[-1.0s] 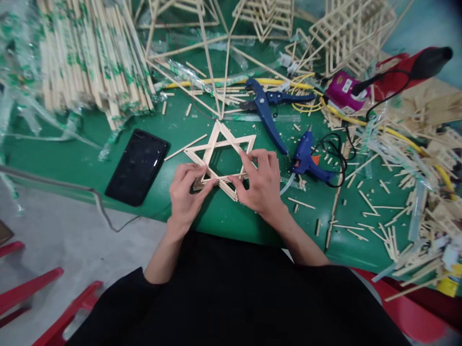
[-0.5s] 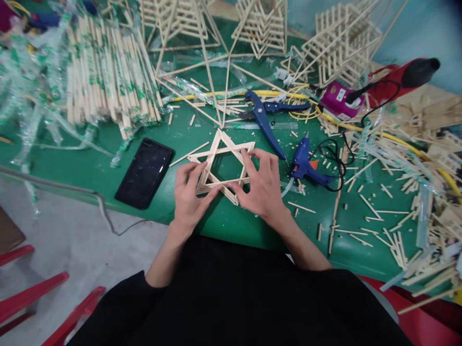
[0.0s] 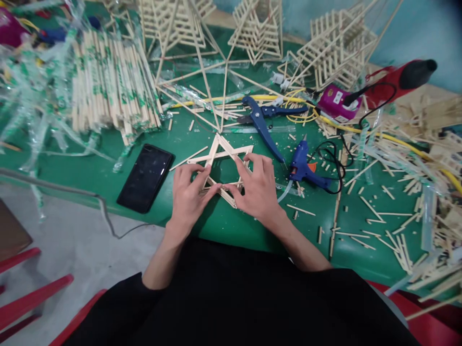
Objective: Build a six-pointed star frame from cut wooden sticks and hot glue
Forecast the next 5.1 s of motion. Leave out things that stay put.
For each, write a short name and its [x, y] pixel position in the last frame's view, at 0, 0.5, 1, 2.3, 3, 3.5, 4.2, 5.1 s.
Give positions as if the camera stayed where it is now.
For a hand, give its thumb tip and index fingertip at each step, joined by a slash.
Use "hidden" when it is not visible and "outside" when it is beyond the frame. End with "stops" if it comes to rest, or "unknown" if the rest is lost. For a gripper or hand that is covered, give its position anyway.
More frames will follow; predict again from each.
left hand: [219, 183]/[215, 165] [197, 174]/[193, 164] [163, 182]/[134, 151] [143, 202]/[128, 188] [142, 189]/[128, 190] [143, 189]/[126, 192] [145, 190]/[125, 190] [146, 191]/[125, 190]
right hand: [221, 183]/[233, 157] [229, 182]/[236, 156] [243, 180]/[246, 159] [254, 176]/[258, 157] [253, 176]/[256, 158] [255, 174]/[258, 177] [257, 175]/[257, 179] [268, 180]/[262, 190]

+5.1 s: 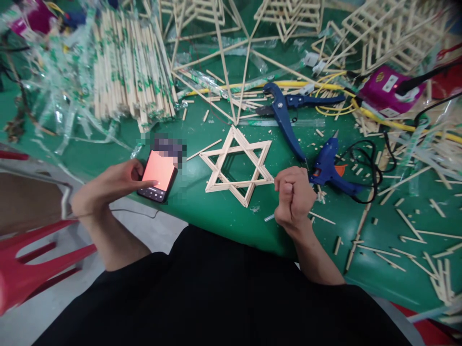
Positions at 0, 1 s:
right hand: [286, 183]/[277, 193] [275, 184]/[273, 197]

